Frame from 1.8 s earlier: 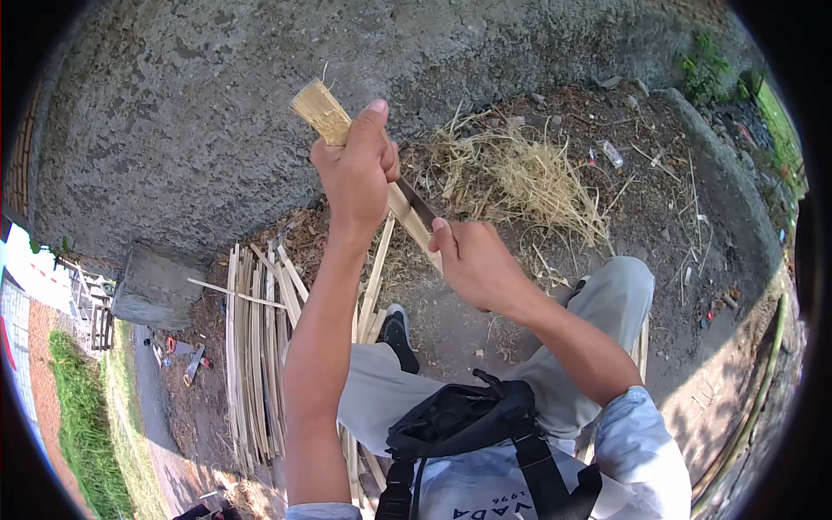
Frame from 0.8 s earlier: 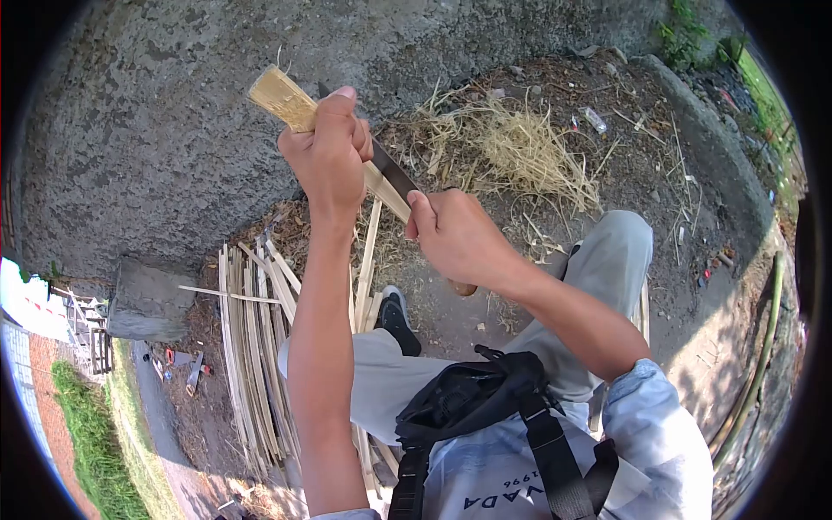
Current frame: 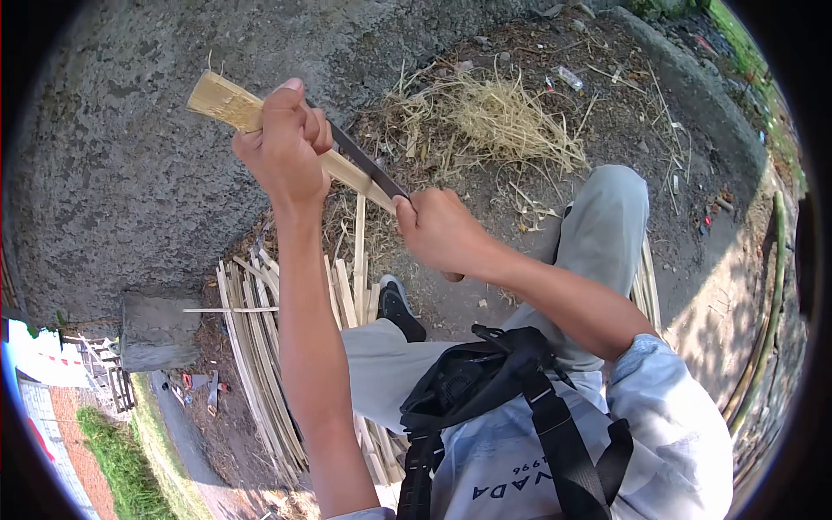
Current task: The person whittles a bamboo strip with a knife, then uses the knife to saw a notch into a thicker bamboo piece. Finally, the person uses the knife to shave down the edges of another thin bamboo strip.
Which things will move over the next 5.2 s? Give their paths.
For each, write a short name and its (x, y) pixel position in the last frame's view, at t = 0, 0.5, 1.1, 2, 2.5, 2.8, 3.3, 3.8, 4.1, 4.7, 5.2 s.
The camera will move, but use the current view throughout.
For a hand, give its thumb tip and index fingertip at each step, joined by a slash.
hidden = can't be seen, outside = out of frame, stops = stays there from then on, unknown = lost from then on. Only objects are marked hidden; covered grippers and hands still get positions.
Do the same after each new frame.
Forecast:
flat bamboo strip with green back: (338, 166) (325, 170) (317, 166) (302, 202) (297, 221) (299, 222) (296, 233) (304, 237) (313, 251) (314, 256) (309, 264)
long dark knife with wooden handle: (380, 178) (375, 185) (380, 193) (414, 235) (366, 229) (410, 241) (391, 244) (376, 238) (373, 247) (411, 244) (365, 241)
left hand: (291, 78)/(295, 120) (277, 94)/(280, 137) (258, 100)/(264, 144) (202, 156)/(211, 199) (190, 190)/(202, 232) (192, 196)/(205, 237) (189, 212)/(202, 252) (196, 221)/(208, 263) (195, 249)/(206, 284) (201, 260)/(214, 299) (204, 269)/(219, 307)
right hand: (402, 200)/(416, 236) (400, 216)/(418, 241) (409, 222)/(423, 242) (422, 248)/(432, 257) (388, 249)/(401, 258) (413, 250)/(424, 262) (414, 262)/(427, 271) (409, 263)/(421, 274) (408, 266)/(420, 276) (422, 263)/(430, 272) (393, 266)/(402, 274)

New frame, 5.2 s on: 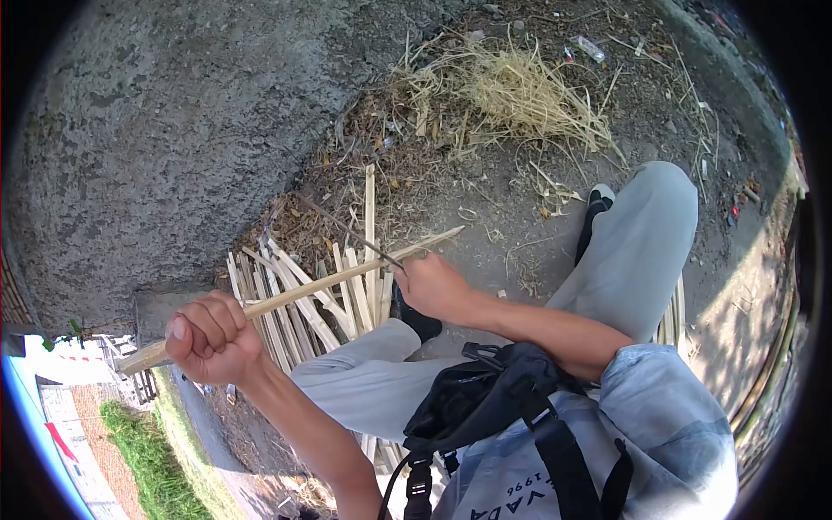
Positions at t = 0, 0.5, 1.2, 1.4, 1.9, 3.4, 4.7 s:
flat bamboo strip with green back: (294, 294) (300, 292) (302, 290) (299, 288) (290, 287) (284, 270) (280, 245)
long dark knife with wooden handle: (368, 244) (428, 248) (452, 247) (435, 250) (466, 248) (460, 241) (407, 224)
left hand: (174, 318)/(200, 351) (172, 322)/(197, 352) (165, 322)/(191, 354) (168, 318)/(192, 352) (169, 311)/(193, 345) (160, 278)/(184, 318) (164, 236)/(188, 282)
right hand: (400, 272)/(411, 279) (441, 270)/(446, 274) (469, 269)/(472, 271) (455, 270)/(458, 271) (483, 278)/(485, 277) (478, 273)/(483, 275) (428, 248)/(444, 265)

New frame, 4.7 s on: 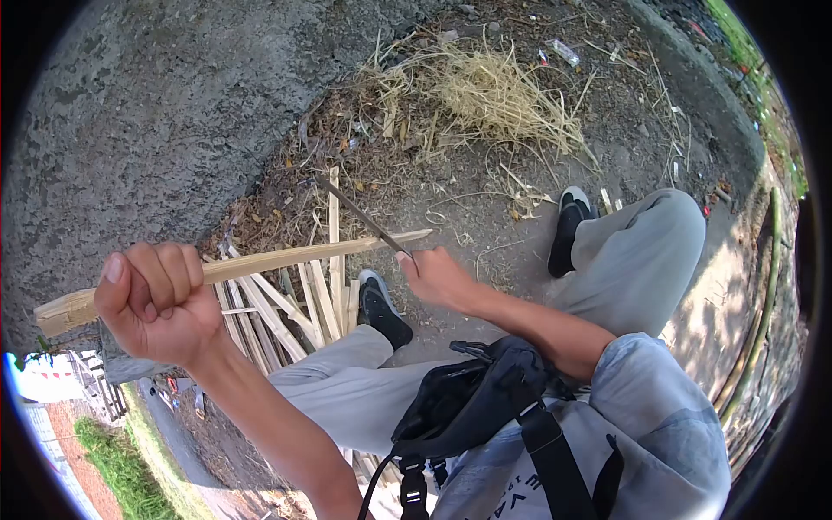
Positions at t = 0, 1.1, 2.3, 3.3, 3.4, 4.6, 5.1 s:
flat bamboo strip with green back: (247, 265) (232, 262) (267, 205) (282, 195) (284, 198) (267, 273) (253, 295)
long dark knife with wooden handle: (380, 231) (425, 127) (436, 153) (448, 197) (454, 197) (402, 243) (395, 248)
left hand: (111, 260)/(143, 313) (99, 224)/(124, 268) (105, 151)/(147, 205) (131, 140)/(164, 205) (130, 142)/(166, 211) (119, 283)/(155, 328) (121, 315)/(158, 352)
right hand: (403, 257)/(420, 274) (458, 173)/(484, 194) (439, 184)/(457, 200) (462, 227)/(476, 221) (466, 224)/(481, 222) (410, 259)/(417, 264) (413, 265)/(424, 276)

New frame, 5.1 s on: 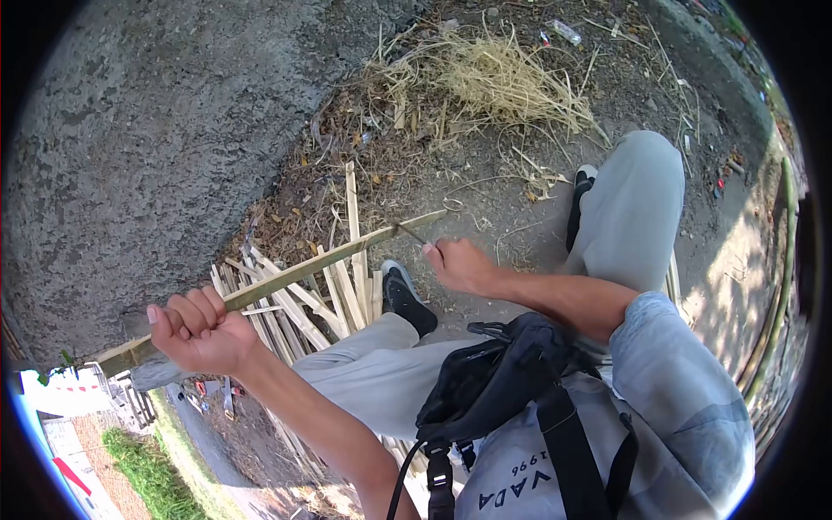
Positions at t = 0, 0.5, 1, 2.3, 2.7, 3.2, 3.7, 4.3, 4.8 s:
flat bamboo strip with green back: (276, 282) (280, 282) (290, 294) (293, 287) (297, 284) (302, 281) (300, 276) (293, 278) (301, 264)
long dark knife with wooden handle: (413, 234) (368, 239) (429, 229) (430, 227) (404, 235) (429, 229) (428, 231) (422, 231) (421, 232)
left hand: (147, 308)/(184, 342) (152, 310)/(189, 345) (156, 333)/(195, 364) (164, 343)/(193, 366) (163, 337)/(192, 364) (162, 335)/(187, 363) (159, 328)/(183, 357) (159, 322)/(188, 356) (158, 300)/(183, 337)
right hand: (432, 249)/(443, 260) (407, 257)/(419, 268) (435, 241)/(447, 250) (443, 236)/(455, 253) (417, 244)/(428, 258) (445, 247)/(457, 258) (439, 240)/(450, 253) (434, 244)/(443, 255) (437, 249)/(445, 263)

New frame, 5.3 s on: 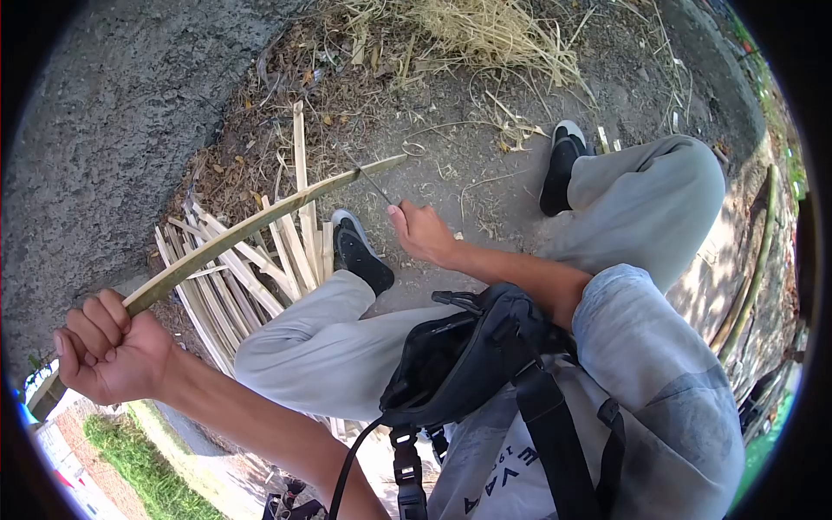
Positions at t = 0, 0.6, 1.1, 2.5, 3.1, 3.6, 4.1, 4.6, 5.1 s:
flat bamboo strip with green back: (221, 243) (223, 251) (210, 273) (186, 303) (201, 292) (195, 287) (197, 292) (193, 283) (195, 273)
long dark knife with wooden handle: (376, 187) (355, 192) (284, 210) (274, 206) (324, 209) (329, 201) (353, 201) (324, 208) (355, 191)
left hand: (59, 331)/(96, 366) (69, 372)/(105, 387) (87, 376)/(119, 390) (85, 395)/(118, 408) (84, 390)/(119, 404) (69, 390)/(109, 400) (73, 386)/(108, 398) (72, 372)/(108, 390) (60, 363)/(95, 380)
right hand: (395, 209)/(405, 223) (368, 197)/(385, 211) (331, 230)/(348, 237) (330, 226)/(359, 235) (350, 230)/(378, 237) (359, 219)/(387, 225) (375, 214)/(398, 224) (361, 218)/(387, 225) (378, 200)/(400, 205)

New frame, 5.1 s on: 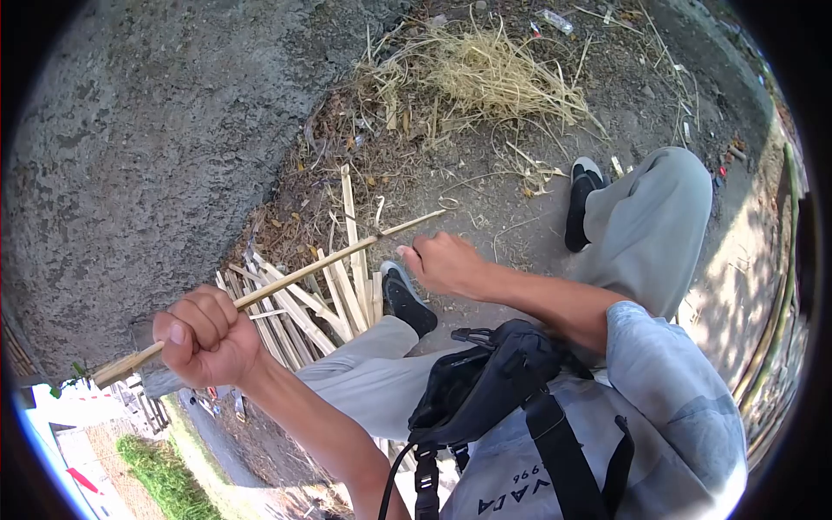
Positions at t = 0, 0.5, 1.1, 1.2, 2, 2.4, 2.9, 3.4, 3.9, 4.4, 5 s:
flat bamboo strip with green back: (273, 286) (279, 277) (271, 281) (271, 280) (269, 272) (273, 267) (284, 269) (291, 277) (279, 286) stops
long dark knife with wooden handle: (387, 242) (359, 237) (379, 239) (385, 237) (360, 241) (407, 240) (440, 225) (429, 234) (437, 238) (449, 235) (444, 236)
left hand: (171, 323)/(188, 345) (172, 316)/(189, 341) (168, 325)/(185, 347) (170, 321)/(184, 345) (152, 303)/(177, 336) (150, 307)/(175, 336) (152, 318)/(175, 345) (156, 326)/(181, 355) (155, 320)/(183, 352) (155, 313)/(170, 318) (157, 311)/(174, 319)
right hand: (405, 248)/(425, 252) (397, 258)/(417, 261) (398, 248)/(417, 250) (410, 252)/(426, 256) (399, 264)/(414, 266) (424, 254)/(438, 264) (455, 243)/(467, 259) (445, 248)/(457, 260) (454, 255)/(464, 266) (463, 255)/(472, 268) (450, 256)/(461, 268)

